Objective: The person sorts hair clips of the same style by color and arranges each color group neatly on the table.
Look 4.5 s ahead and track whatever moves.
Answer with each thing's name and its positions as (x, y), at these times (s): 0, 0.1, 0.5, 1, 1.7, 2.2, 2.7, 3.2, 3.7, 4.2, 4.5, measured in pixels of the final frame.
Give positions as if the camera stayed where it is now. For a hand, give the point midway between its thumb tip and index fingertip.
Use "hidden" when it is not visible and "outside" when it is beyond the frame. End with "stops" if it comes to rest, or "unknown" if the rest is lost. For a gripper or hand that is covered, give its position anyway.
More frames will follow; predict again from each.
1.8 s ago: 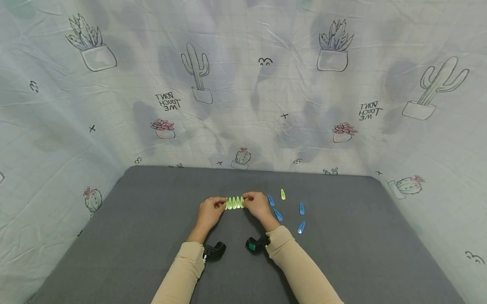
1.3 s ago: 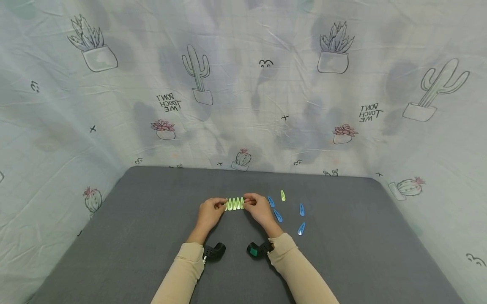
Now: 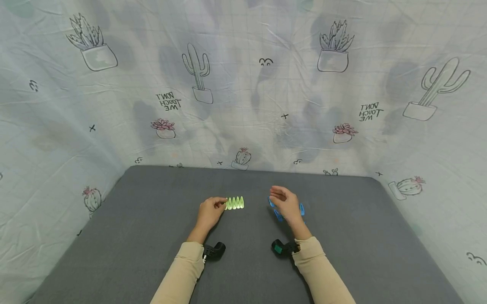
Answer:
light green hair clip: (283, 195) (283, 195) (283, 195) (283, 195) (283, 193) (283, 193) (282, 193) (277, 193) (266, 196) (254, 199) (248, 200)
right hand: (269, 193) (272, 193) (281, 191) (284, 192) (282, 193) (282, 193) (282, 192) (275, 191) (264, 195) (252, 197) (247, 198)

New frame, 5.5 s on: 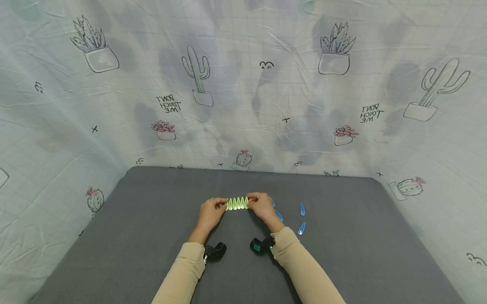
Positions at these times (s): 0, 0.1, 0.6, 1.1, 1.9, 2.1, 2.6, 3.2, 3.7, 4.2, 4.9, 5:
blue hair clip: (279, 216) (279, 216) (279, 216) (279, 216) (279, 216) (279, 216) (280, 215) (278, 214) (277, 217) (273, 219) (250, 219) (246, 219)
left hand: (224, 205) (224, 204) (224, 204) (226, 205) (275, 218) (278, 217) (279, 214) (277, 215) (276, 215) (272, 217) (248, 218) (243, 218)
right hand: (244, 202) (244, 202) (246, 202) (268, 205) (303, 222) (307, 226) (305, 227) stops

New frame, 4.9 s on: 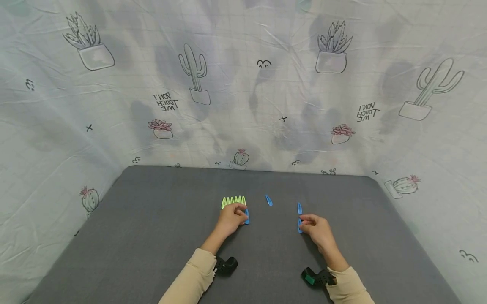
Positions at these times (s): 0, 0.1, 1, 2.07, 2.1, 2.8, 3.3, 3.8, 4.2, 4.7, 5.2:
blue hair clip: (247, 216) (243, 216) (225, 222) stops
blue hair clip: (300, 225) (300, 225) (302, 228) (301, 229) (301, 229) (274, 226) (251, 224) (235, 225) (228, 223) stops
left hand: (245, 215) (240, 215) (221, 220) (221, 226) stops
right hand: (299, 224) (300, 224) (302, 227) (300, 227) (300, 227) (271, 224) (248, 222) (232, 223) (226, 221) stops

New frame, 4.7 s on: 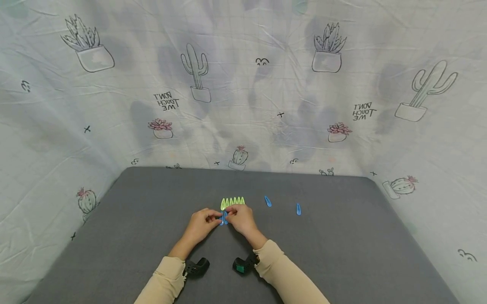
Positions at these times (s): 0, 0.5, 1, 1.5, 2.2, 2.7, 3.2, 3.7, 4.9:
right hand: (223, 216) (224, 214) (240, 209) (265, 206) (295, 202) (298, 204) (297, 206) (298, 205) (289, 204)

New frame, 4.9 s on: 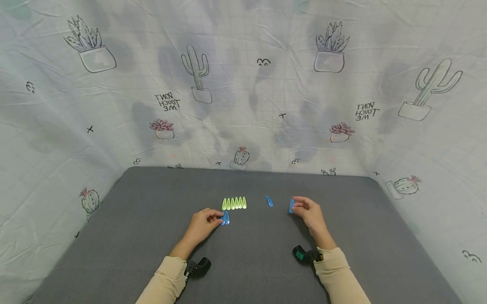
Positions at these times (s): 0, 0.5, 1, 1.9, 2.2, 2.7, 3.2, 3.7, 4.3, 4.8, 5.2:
blue hair clip: (291, 206) (278, 208) (257, 213) (232, 216) stops
right hand: (291, 205) (277, 206) (255, 211) (229, 215) (229, 215) (228, 214) (229, 214) (242, 208) (263, 200) (270, 198) (266, 198)

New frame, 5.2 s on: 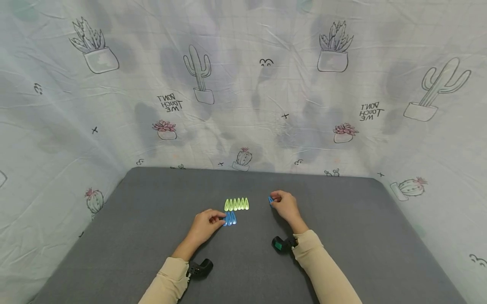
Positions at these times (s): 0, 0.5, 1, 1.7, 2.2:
blue hair clip: (271, 200) (271, 202) (268, 206) (249, 214) (239, 216)
right hand: (269, 200) (268, 201) (267, 203) (247, 212) (236, 214)

